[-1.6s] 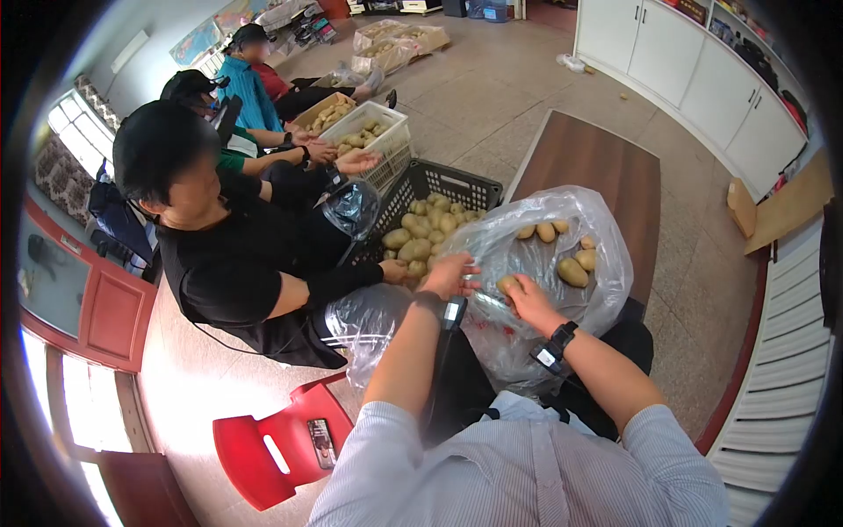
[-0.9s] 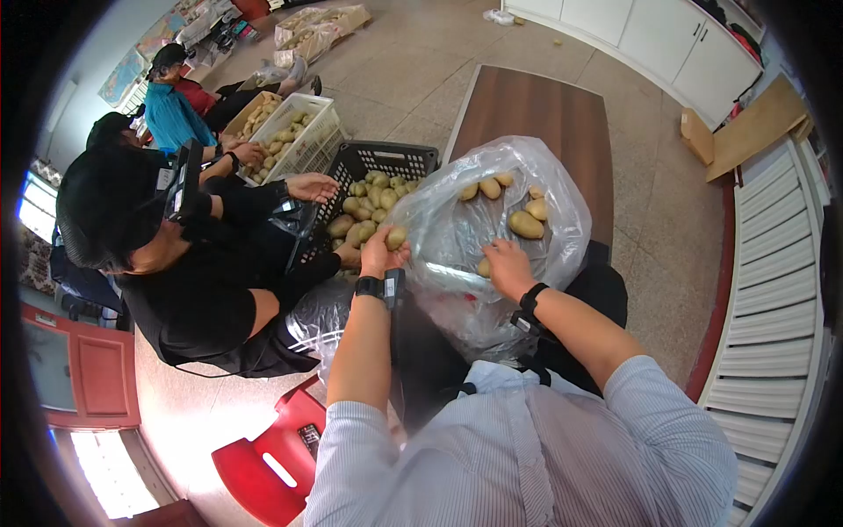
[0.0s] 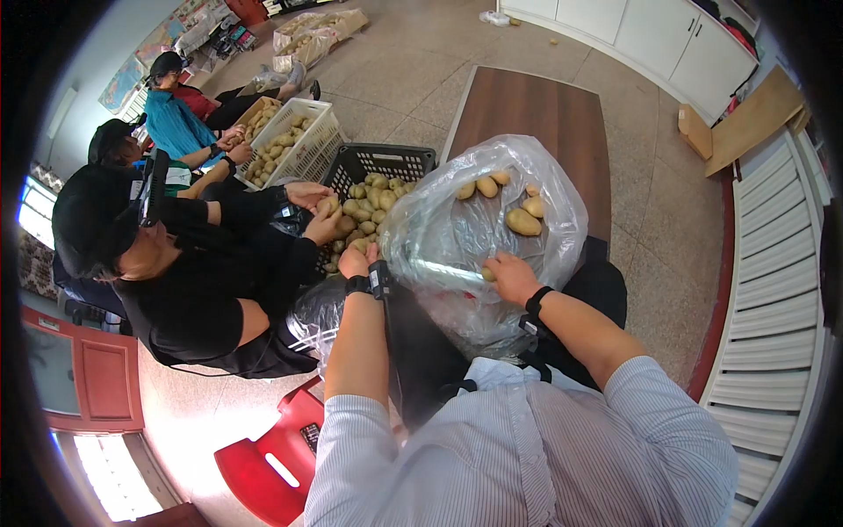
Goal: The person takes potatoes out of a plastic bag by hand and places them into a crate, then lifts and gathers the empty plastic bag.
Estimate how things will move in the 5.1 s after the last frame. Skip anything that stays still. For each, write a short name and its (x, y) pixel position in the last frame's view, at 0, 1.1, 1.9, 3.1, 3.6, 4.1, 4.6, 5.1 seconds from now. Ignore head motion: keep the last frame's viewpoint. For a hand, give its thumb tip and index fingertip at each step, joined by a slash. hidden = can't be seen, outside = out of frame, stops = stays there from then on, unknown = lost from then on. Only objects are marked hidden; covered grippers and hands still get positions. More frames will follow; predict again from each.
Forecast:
oval yellow potato: (489, 273) (429, 245) (405, 236) hidden hidden hidden hidden hidden
large oblong potato: (523, 223) (523, 223) (516, 217) (503, 263) (476, 261) (429, 243) (401, 229) (358, 238)
left hand: (346, 241)/(353, 240) (422, 231)/(431, 236) (396, 223)/(407, 228) (371, 241)/(366, 247) (387, 231)/(393, 232) (419, 226)/(431, 235) (387, 217)/(400, 220) (349, 233)/(355, 230)
right hand: (498, 279)/(489, 267) (437, 243)/(437, 236) (522, 231)/(515, 212) (509, 274)/(505, 250) (474, 263)/(473, 254) (436, 234)/(430, 231) (486, 246)/(489, 243) (541, 209)/(546, 198)

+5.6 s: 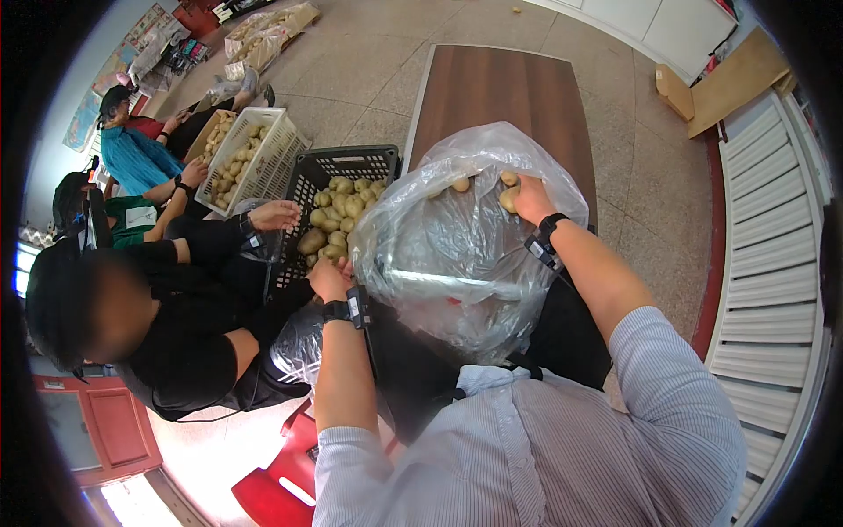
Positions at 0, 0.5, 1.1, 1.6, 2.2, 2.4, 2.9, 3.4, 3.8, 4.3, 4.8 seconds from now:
plump yellow potato: (508, 199) (497, 212) (482, 228) (485, 232) (419, 259) (414, 257) (367, 247) (343, 253) (338, 259) (331, 266) hidden
small round potato: (508, 178) (499, 183) hidden hidden (475, 246) (475, 246) hidden hidden hidden hidden hidden
left hand: (322, 255)/(325, 252) (344, 240)/(344, 238) (359, 243)/(361, 239) (376, 250)/(382, 247) (405, 250)/(423, 253) (403, 246)/(421, 249) (349, 240)/(365, 238) (330, 253)/(342, 245) (323, 259)/(333, 252) (323, 260)/(330, 260) (344, 256)/(339, 254)
right hand: (516, 189)/(515, 174) (503, 198)/(505, 181) (485, 250)/(482, 224) (485, 246)/(488, 220) (424, 262)/(415, 248) (422, 259)/(415, 242) (490, 253)/(480, 235) (491, 251)/(485, 244) (495, 255)/(491, 249) (499, 263)/(492, 252) (490, 255)/(487, 241)

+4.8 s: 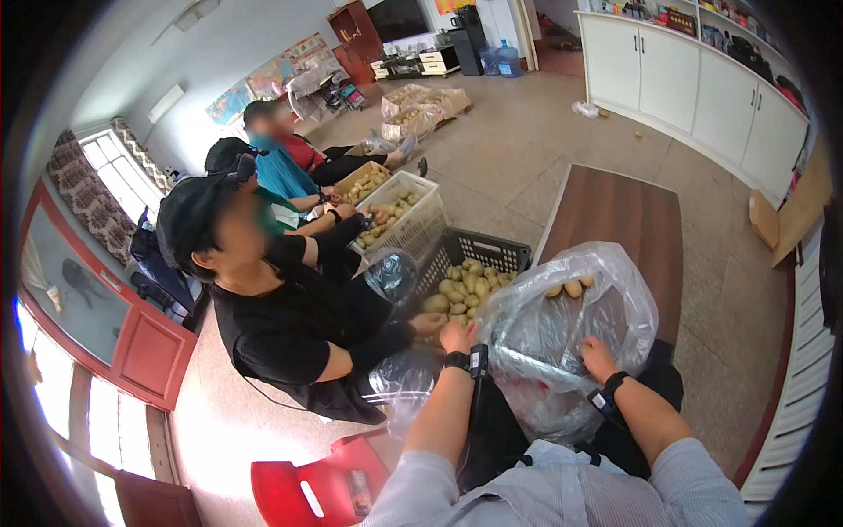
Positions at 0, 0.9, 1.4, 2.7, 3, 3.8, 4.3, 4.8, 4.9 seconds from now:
oval tan potato: (553, 290) (553, 290) hidden hidden hidden (571, 320) (561, 325) (550, 331) (543, 332)
oval tan potato: (573, 287) (573, 287) hidden hidden hidden (594, 289) (579, 295) stops
left hand: (467, 319)/(462, 317) (506, 316)/(513, 322) (459, 315)/(463, 316) (534, 327)/(533, 334) (536, 326)/(533, 333) (530, 329)/(527, 336) (529, 339)/(522, 341) (535, 328)/(535, 335) (535, 327)/(538, 334)
right hand: (584, 350)/(584, 338) (539, 323)/(543, 321) (565, 302)/(567, 284) (554, 285)/(562, 274) (549, 295)/(554, 276) (567, 329)/(574, 303) (579, 354)/(579, 332) (546, 344)/(555, 317) (537, 345)/(550, 317)

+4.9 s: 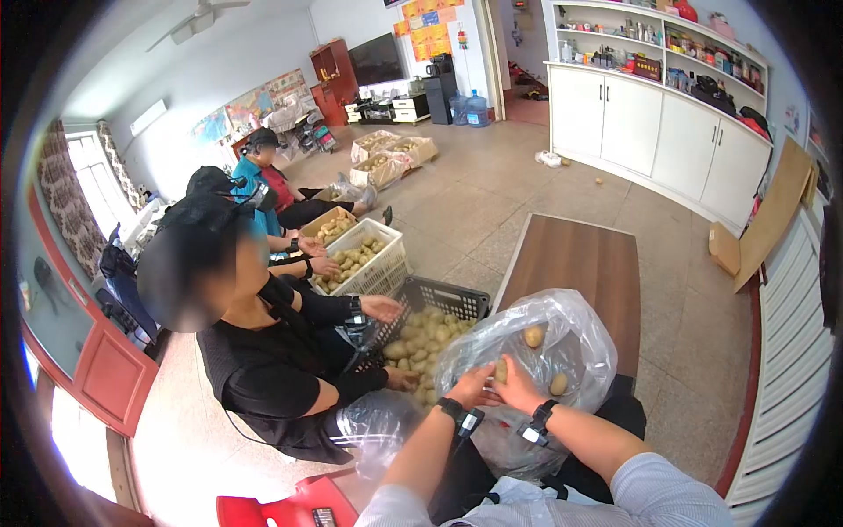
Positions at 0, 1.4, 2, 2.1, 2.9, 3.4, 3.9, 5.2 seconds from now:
oval tan potato: (533, 336) (533, 336) (533, 336) (533, 336) (533, 336) (534, 332) (538, 328) (474, 371)
small tan potato: (558, 385) (543, 393) (538, 390) (530, 389) (477, 371) (434, 357) hidden hidden
left hand: (493, 366)/(496, 372) (410, 360)/(419, 361) (415, 361)/(419, 362) (416, 359)/(422, 362) (475, 357)/(483, 367) (423, 351)/(434, 352) (417, 366)/(412, 365) (467, 354)/(475, 364)
right hand: (496, 382)/(506, 356) (544, 403)/(545, 390) (531, 399)/(538, 387) (522, 393)/(530, 394) (482, 366)/(487, 369) (536, 349)/(536, 327) (539, 343)/(538, 328) (471, 380)/(475, 356)

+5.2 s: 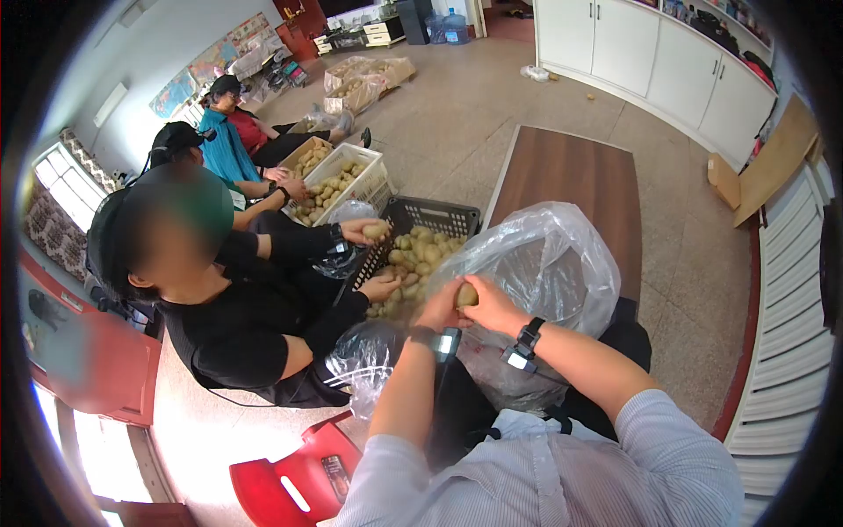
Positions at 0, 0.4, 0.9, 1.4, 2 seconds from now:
clear plastic bag: (529, 292) (529, 292) (528, 293) (517, 283) (505, 223)
left hand: (457, 276)/(467, 287) (429, 283)/(424, 280) (455, 300)/(439, 290) (459, 270)/(453, 268) (478, 251)/(478, 243)
right hand: (463, 306)/(466, 278) (501, 318)/(502, 293) (606, 286)/(627, 260) (610, 251)/(604, 251) (541, 319)/(536, 288)

